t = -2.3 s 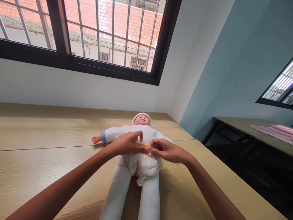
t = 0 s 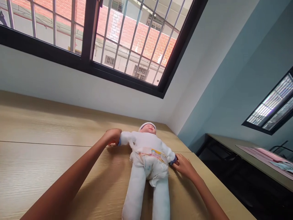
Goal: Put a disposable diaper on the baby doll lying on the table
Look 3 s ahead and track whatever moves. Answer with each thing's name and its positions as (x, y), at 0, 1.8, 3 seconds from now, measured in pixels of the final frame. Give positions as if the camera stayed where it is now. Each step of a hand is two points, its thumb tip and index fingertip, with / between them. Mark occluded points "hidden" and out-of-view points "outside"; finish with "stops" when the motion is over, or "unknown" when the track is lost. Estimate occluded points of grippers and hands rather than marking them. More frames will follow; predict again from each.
baby doll in white outfit: (148, 159) (149, 156) (147, 186)
white disposable diaper with colorful waistband: (149, 163) (148, 161) (144, 196)
left hand: (121, 143)/(119, 142) (133, 146)/(132, 140) unknown
right hand: (173, 163)/(172, 161) (165, 152)/(165, 150) (172, 178)/(171, 170)

